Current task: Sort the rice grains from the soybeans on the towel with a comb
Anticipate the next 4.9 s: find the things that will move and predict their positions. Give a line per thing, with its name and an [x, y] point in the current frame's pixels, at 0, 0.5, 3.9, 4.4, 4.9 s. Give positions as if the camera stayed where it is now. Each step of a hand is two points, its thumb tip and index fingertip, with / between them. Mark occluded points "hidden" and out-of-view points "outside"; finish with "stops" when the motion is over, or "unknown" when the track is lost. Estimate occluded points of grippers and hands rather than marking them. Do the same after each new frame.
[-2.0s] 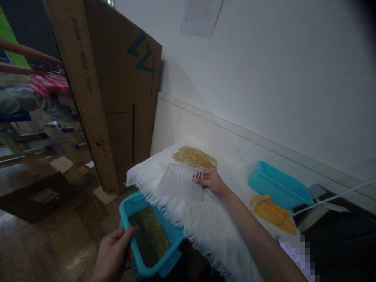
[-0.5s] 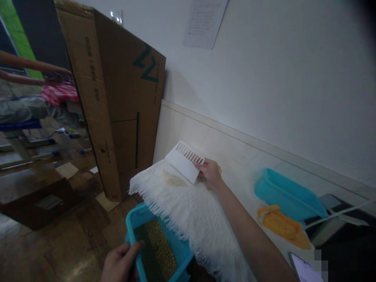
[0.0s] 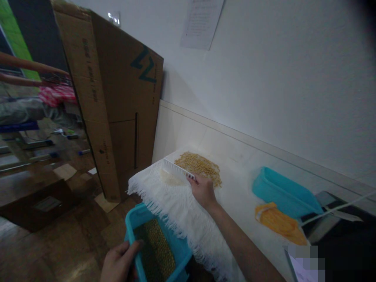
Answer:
white plastic comb: [178, 172] [177, 172] [243, 194] [234, 187] [229, 192]
teal plastic tub with soybeans: [157, 245] [157, 244] hidden hidden outside
right hand: [188, 178]/[185, 176] [188, 171]/[186, 170] [251, 202]/[247, 204] [249, 200]/[244, 198] [245, 199]/[239, 195]

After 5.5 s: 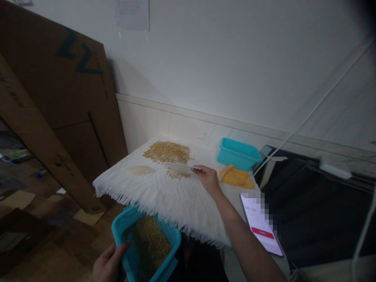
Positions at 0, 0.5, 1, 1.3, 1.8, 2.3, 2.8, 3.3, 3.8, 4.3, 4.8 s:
white plastic comb: [182, 170] [178, 171] [177, 171] [179, 169] [174, 171] [175, 172] [173, 173] [200, 187] [199, 197] [197, 203] [197, 203]
right hand: [193, 170]/[191, 168] [191, 173]/[188, 170] [190, 173]/[187, 171] [189, 173]/[187, 171] [187, 175]/[186, 175] [188, 176]/[186, 176] [186, 177]/[184, 177] [212, 196]/[209, 192] [213, 209]/[206, 206] [212, 216]/[205, 212] [209, 216]/[207, 212]

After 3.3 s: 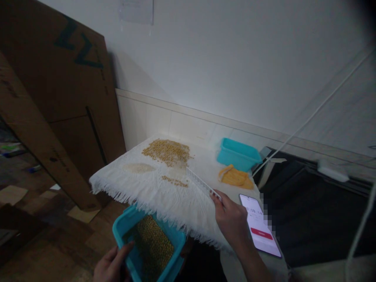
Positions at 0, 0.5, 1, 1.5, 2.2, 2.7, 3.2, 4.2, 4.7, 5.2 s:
white plastic comb: [201, 186] [200, 197] [199, 202] [198, 202] [200, 212] [186, 221] [195, 201] [181, 216] [196, 195] [193, 196]
right hand: [215, 196]/[211, 192] [215, 209]/[208, 205] [214, 216]/[207, 211] [212, 216]/[208, 212] [215, 226]/[212, 221] [207, 232]/[201, 225] [211, 209]/[206, 207] [203, 219]/[198, 216] [210, 201]/[207, 200] [208, 202]/[205, 200]

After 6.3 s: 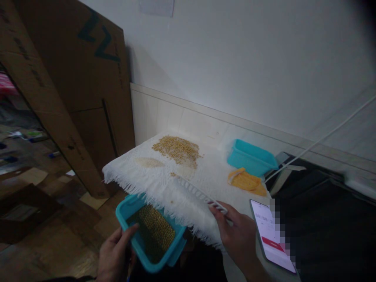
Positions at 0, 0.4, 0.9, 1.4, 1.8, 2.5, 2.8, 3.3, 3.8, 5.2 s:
white plastic comb: [199, 199] [195, 183] [193, 189] [190, 196] [187, 204] [186, 183] [185, 181] [188, 181] [184, 186] [184, 176]
teal plastic tub with soybeans: [151, 231] [150, 231] [150, 231] [149, 231] [150, 231] [149, 231] [148, 231] [147, 230] [146, 230] [142, 227]
left hand: [138, 225]/[134, 240] [137, 225]/[134, 239] [138, 224]/[134, 238] [137, 223]/[133, 239] [136, 224]/[133, 239] [135, 224]/[133, 239] [135, 224]/[132, 238] [133, 225]/[131, 239] [133, 223]/[131, 238] [130, 221]/[127, 237]
right hand: [214, 208]/[210, 205] [209, 194]/[205, 191] [207, 198]/[203, 195] [206, 203]/[202, 200] [204, 211]/[198, 207] [200, 191]/[196, 187] [199, 190]/[195, 187] [201, 189]/[198, 187] [198, 194]/[195, 191] [196, 184]/[194, 184]

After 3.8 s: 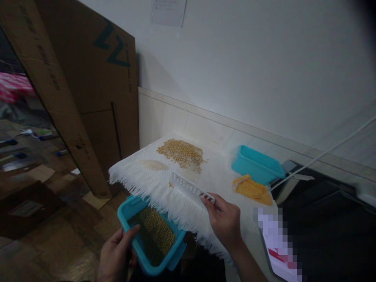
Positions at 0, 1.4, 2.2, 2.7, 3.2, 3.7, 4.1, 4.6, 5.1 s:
white plastic comb: [191, 191] [191, 181] [180, 204] [210, 192] [206, 190] [201, 196] [198, 197] [193, 204] [199, 200]
right hand: [205, 200]/[202, 197] [203, 190]/[200, 189] [199, 209]/[194, 208] [223, 201]/[221, 198] [220, 200]/[218, 198] [217, 204]/[214, 202] [214, 207]/[210, 204] [209, 212]/[204, 209] [216, 210]/[212, 206]

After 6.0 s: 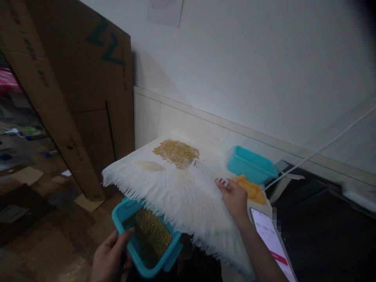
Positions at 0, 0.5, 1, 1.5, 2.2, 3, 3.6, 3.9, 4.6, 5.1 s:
white plastic comb: [207, 177] [200, 174] [199, 173] [194, 172] [190, 174] [199, 189] [162, 175] [168, 172] [160, 180] [161, 169]
teal plastic tub with soybeans: [146, 236] [145, 236] [143, 234] [143, 235] [144, 235] [144, 235] [142, 235] [141, 235] [140, 232] [141, 230]
left hand: [134, 229]/[131, 244] [133, 228]/[130, 243] [130, 227]/[129, 242] [130, 226]/[129, 241] [131, 227]/[129, 241] [132, 228]/[129, 244] [128, 228]/[127, 243] [128, 227]/[128, 242] [127, 227]/[125, 242] [127, 225]/[126, 238]
right hand: [218, 182]/[216, 181] [212, 175]/[211, 176] [211, 176]/[210, 176] [205, 177]/[204, 175] [203, 180]/[201, 179] [206, 204]/[204, 199] [166, 193]/[162, 186] [175, 183]/[173, 182] [173, 174]/[172, 173] [171, 164]/[172, 163]

